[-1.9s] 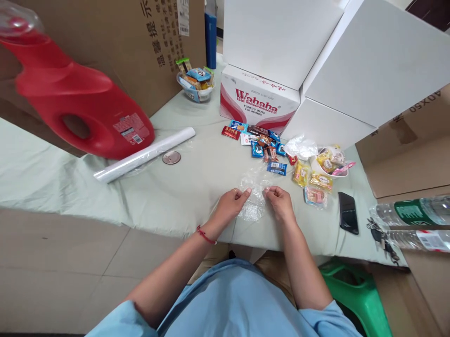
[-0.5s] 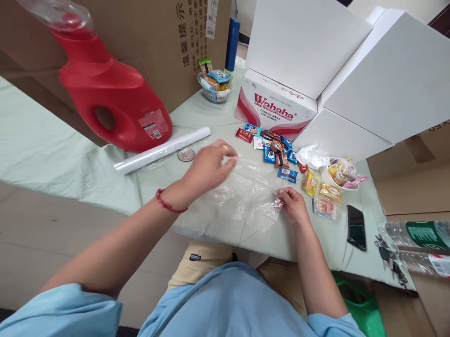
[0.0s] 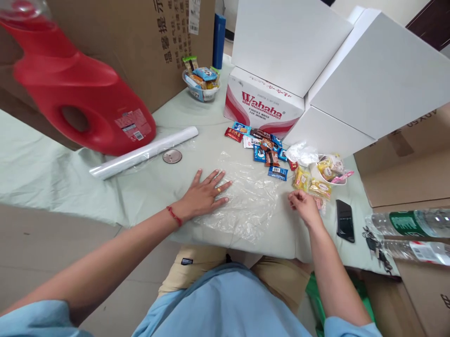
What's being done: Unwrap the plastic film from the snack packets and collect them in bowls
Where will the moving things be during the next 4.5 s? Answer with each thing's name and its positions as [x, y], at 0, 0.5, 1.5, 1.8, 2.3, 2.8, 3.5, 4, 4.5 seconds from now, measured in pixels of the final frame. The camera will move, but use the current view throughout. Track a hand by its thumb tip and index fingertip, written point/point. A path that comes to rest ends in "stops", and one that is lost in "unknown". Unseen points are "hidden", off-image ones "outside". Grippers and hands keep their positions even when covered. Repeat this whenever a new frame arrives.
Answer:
clear plastic film sheet: [243, 198] [234, 203] stops
blue snack packets: [278, 173] [280, 178] [261, 153] [240, 191] [238, 194] [240, 192] [262, 191] [253, 183] [237, 186]
right hand: [286, 193]/[287, 196] [284, 184]/[282, 174] [259, 155]/[261, 150] [239, 185]/[244, 188] [241, 201]/[238, 184] [244, 201]/[242, 185] [266, 196]/[263, 183] [254, 190]/[250, 176] [240, 192]/[238, 177]

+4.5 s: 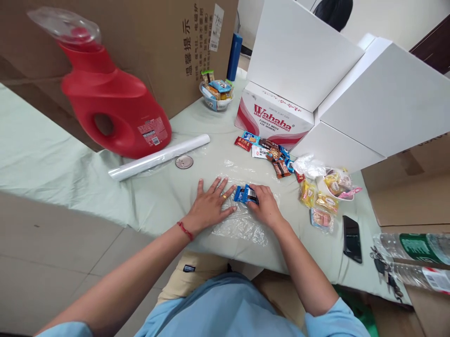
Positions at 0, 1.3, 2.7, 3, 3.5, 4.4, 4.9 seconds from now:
clear plastic film sheet: [243, 212] [241, 209] [240, 192] [249, 202] [252, 197] [233, 188] [241, 194]
blue snack packets: [244, 195] [243, 198] [242, 199] [241, 198] [242, 198] [236, 191] [232, 191]
left hand: [235, 206]/[236, 186] [201, 229]/[211, 219] [231, 232]/[242, 229] [247, 209]/[252, 201] [246, 208]/[252, 202] [230, 184]/[224, 182] [235, 209]/[245, 202]
right hand: [247, 201]/[246, 186] [257, 246]/[255, 232] [247, 193]/[245, 193] [250, 190]/[249, 195] [258, 181]/[259, 183] [236, 201]/[225, 196] [245, 209]/[238, 210]

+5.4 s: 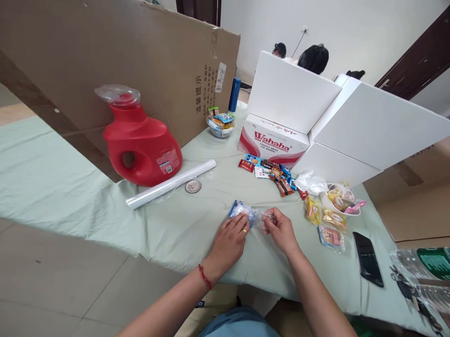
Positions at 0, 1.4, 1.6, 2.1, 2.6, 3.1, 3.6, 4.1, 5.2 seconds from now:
clear plastic film sheet: [250, 215] [308, 230] [311, 235] stops
blue snack packets: [242, 213] [308, 230] [311, 235] stops
clear plastic film sheet: hidden [308, 180] [308, 180] [306, 180] [306, 180] [277, 257] [285, 256] [263, 261] [263, 272]
left hand: [241, 232]/[252, 224] [212, 241]/[220, 232] [211, 241]/[220, 232] [212, 242]/[221, 231] [211, 241]/[220, 234] [266, 252]/[263, 238] [265, 268]/[263, 275] [268, 263]/[265, 264] [261, 251]/[250, 257]
right hand: [262, 215]/[263, 218] [315, 227]/[308, 225] [320, 233]/[311, 227] [315, 189]/[312, 186] [311, 179]/[311, 181] [279, 254]/[278, 252] [283, 263]/[285, 260] [277, 262]/[272, 261] [287, 255]/[278, 253]

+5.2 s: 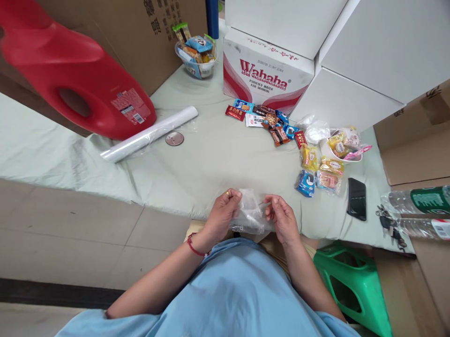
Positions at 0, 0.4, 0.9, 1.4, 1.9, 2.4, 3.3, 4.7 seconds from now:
clear plastic film sheet: [249, 213] [254, 218] [253, 216] [254, 194] [247, 177] [251, 179] [255, 169] [245, 167]
left hand: [244, 195]/[236, 201] [254, 210]/[234, 212] [235, 191]/[226, 210] [221, 169]/[230, 177] [228, 161]/[231, 168] [222, 173]/[223, 159] [222, 171]/[223, 160] [223, 170]/[224, 154]
right hand: [272, 198]/[266, 198] [258, 202]/[256, 203] [276, 197]/[275, 201] [299, 191]/[299, 195] [262, 181]/[263, 183] [258, 151]/[263, 154] [234, 183]/[230, 175] [264, 181]/[260, 176]

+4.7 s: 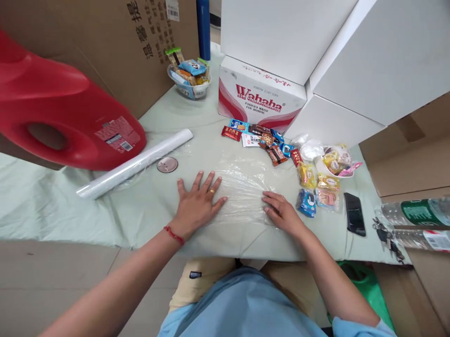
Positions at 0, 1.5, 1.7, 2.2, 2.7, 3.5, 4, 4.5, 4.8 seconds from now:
brown snack packet: [277, 154] [276, 186] [247, 186] [245, 188] [240, 191] stops
brown snack packet with nut picture: [266, 140] [266, 140] [266, 140] [266, 140] [266, 140] [269, 165] [240, 187] stops
right hand: [267, 205]/[261, 198] [280, 184]/[274, 182] [251, 181]/[253, 185] [248, 194]/[242, 181] [245, 185]/[246, 175] [276, 161]/[268, 162] [236, 198]/[238, 181] [241, 199]/[238, 183] [242, 200]/[241, 182]

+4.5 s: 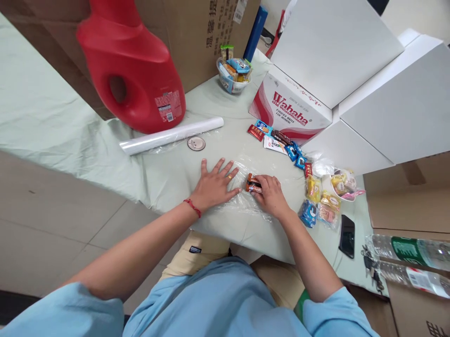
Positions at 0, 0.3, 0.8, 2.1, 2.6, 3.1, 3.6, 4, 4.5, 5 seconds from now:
clear plastic film sheet: [253, 193] [253, 193] [253, 193] [252, 181] [261, 182] [262, 181] [254, 171] [258, 178] [255, 177] [262, 179]
brown snack packet: [253, 188] [255, 188] [261, 191] [258, 189] [265, 189] [266, 191] [264, 193] [260, 179] stops
brown snack packet with nut picture: [254, 182] [256, 181] [261, 184] [260, 184] [264, 184] [265, 187] [263, 182] [260, 175] stops
left hand: [240, 188]/[241, 170] [236, 182]/[238, 166] [228, 192]/[242, 180] [254, 204]/[266, 201] [263, 190]/[267, 187] [265, 189]/[265, 190] [262, 189]/[262, 194] [247, 178]/[252, 174] [254, 169]/[247, 162] [268, 191]/[270, 182]
right hand: [253, 193]/[253, 178] [254, 194]/[256, 177] [262, 204]/[265, 184] [270, 184]/[267, 186] [287, 179]/[284, 181] [272, 173]/[275, 172] [268, 182]/[260, 175] [255, 192]/[249, 179] [258, 194]/[248, 188] [259, 195]/[252, 189]

